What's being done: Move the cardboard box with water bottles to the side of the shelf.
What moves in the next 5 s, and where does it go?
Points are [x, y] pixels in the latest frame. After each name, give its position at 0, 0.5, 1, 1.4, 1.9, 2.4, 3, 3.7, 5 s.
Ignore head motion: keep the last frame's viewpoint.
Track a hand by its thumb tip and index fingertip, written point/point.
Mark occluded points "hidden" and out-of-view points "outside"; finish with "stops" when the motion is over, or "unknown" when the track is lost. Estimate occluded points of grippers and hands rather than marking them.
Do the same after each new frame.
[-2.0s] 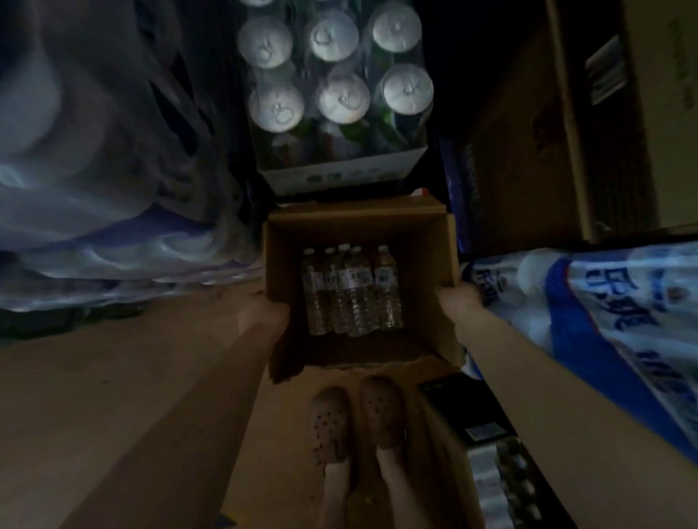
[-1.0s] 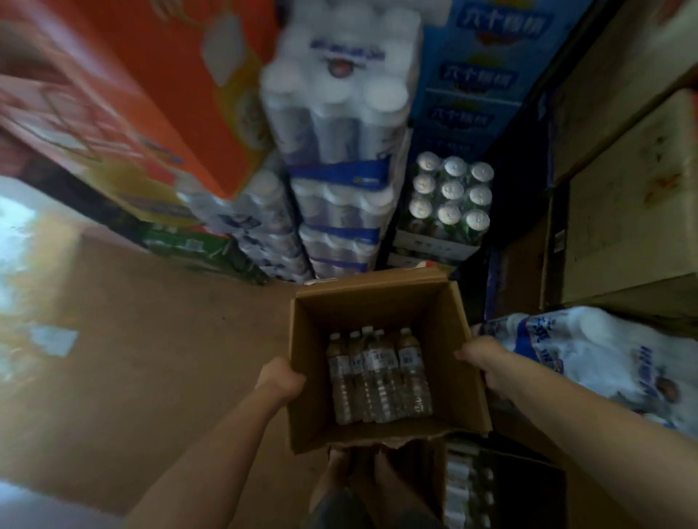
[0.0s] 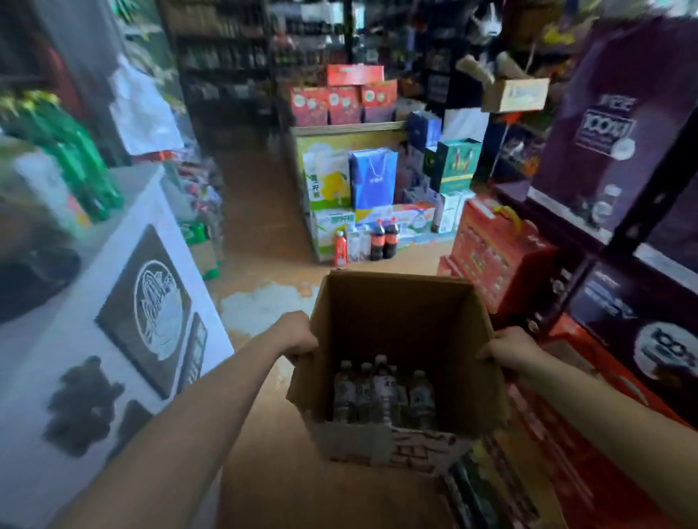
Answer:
tall cardboard box with torn white side: [395, 369] [325, 231] [289, 168] [267, 134] [247, 115] [241, 102] [234, 93] [222, 88] [195, 108]
left hand: [314, 350]/[309, 351] [266, 224]/[260, 217] [242, 154]/[238, 154] [230, 123]/[226, 124] [217, 105]/[215, 105] [220, 97]/[216, 96] [216, 91]/[214, 91] [207, 90]/[204, 91] [191, 112]/[191, 115]
right hand: [479, 358]/[480, 359] [369, 204]/[367, 206] [318, 145]/[317, 147] [291, 113]/[290, 115] [267, 104]/[267, 105] [258, 90]/[257, 88] [249, 86]/[247, 84] [233, 83]/[232, 83] [200, 109]/[200, 108]

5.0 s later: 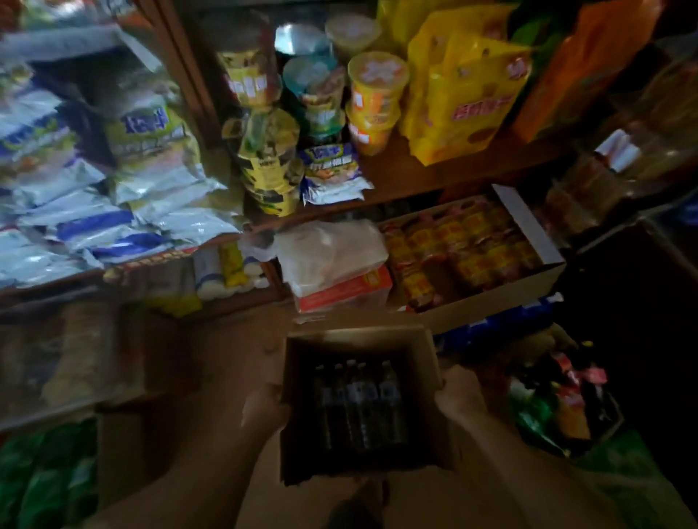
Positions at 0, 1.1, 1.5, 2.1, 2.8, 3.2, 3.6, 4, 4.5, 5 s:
tall cardboard box with torn white side: [363, 401] [375, 347] [381, 365] hidden hidden hidden hidden hidden hidden hidden
left hand: [291, 404]/[289, 398] [331, 368]/[306, 365] [280, 393]/[266, 386] unknown
right hand: [437, 392]/[438, 395] [414, 338]/[415, 330] [349, 332]/[349, 314] unknown

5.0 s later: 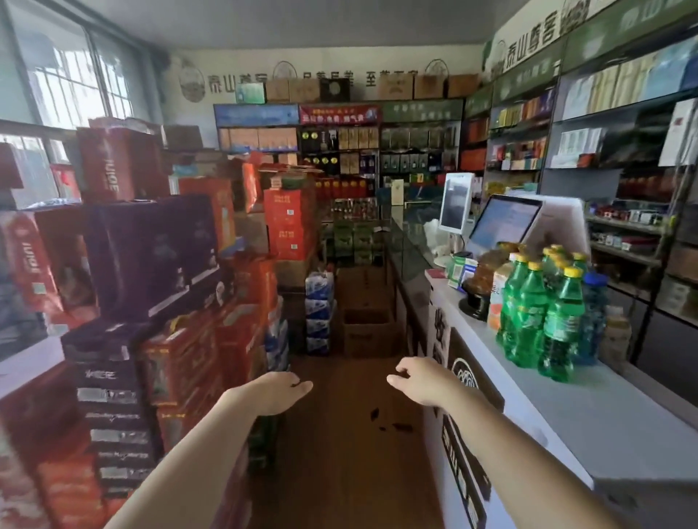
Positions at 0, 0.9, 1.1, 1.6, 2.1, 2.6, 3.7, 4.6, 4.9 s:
wide brown cardboard box: [369, 333] [369, 333] [369, 333] [369, 333] [369, 333] [367, 334] [369, 299] [346, 246] [326, 248]
left hand: [309, 380]/[298, 389] [339, 258]/[335, 265] [345, 254]/[341, 260] [352, 264]/[347, 268] [352, 287]/[344, 294] [350, 317]/[343, 323] [340, 286]/[339, 287] [330, 240]/[327, 241] [323, 244]/[315, 248]
right hand: [387, 373]/[397, 366] [371, 260]/[378, 262] [373, 256]/[379, 257] [376, 261]/[381, 263] [382, 282]/[387, 285] [383, 317]/[388, 321] [385, 282]/[388, 282] [363, 228]/[364, 227] [343, 229]/[343, 230]

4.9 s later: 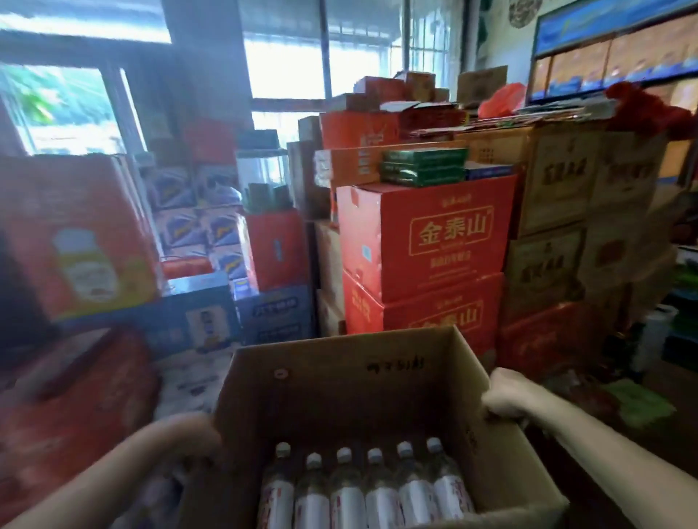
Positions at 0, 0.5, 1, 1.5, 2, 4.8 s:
wide brown cardboard box: [365, 436] outside outside hidden hidden hidden
left hand: [233, 457]/[223, 441] outside unknown
right hand: [487, 410]/[492, 412] [204, 399]/[210, 394] outside outside unknown

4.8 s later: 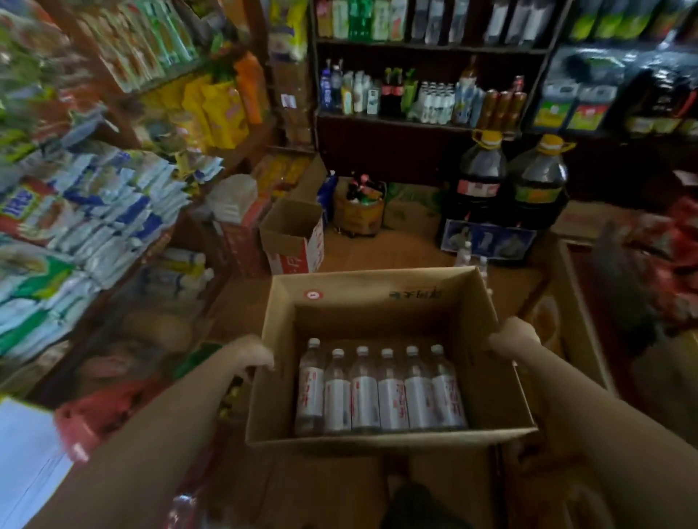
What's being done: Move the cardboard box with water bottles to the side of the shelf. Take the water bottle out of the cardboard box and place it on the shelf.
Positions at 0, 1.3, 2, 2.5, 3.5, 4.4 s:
wide brown cardboard box: [384, 358] [265, 240] [264, 276] [261, 287] [264, 295] [264, 295]
water bottle with white and red label: [419, 389] [419, 389] [419, 389] [419, 389] [419, 389] [272, 287]
left hand: [270, 369]/[269, 370] [234, 277]/[234, 287] [250, 310]/[249, 317] [247, 324]/[248, 325] [253, 284]/[257, 281] [260, 287]/[261, 288]
right hand: [488, 339]/[493, 345] [283, 201]/[290, 202] [280, 240]/[281, 241] [281, 252]/[283, 254] [281, 282]/[283, 285] [280, 279]/[281, 283]

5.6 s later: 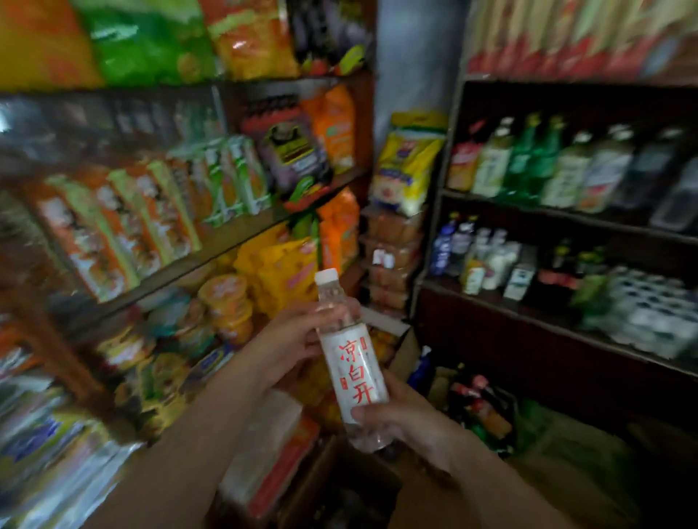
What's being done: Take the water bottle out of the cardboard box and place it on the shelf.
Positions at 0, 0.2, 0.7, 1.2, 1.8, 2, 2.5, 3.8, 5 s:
water bottle with white and red label: [352, 362] [510, 300] outside outside outside outside outside outside outside
left hand: [352, 314]/[356, 309] [510, 254]/[513, 251] outside outside outside outside outside outside outside
right hand: [346, 427]/[350, 387] [503, 359]/[490, 335] outside outside outside outside outside outside outside

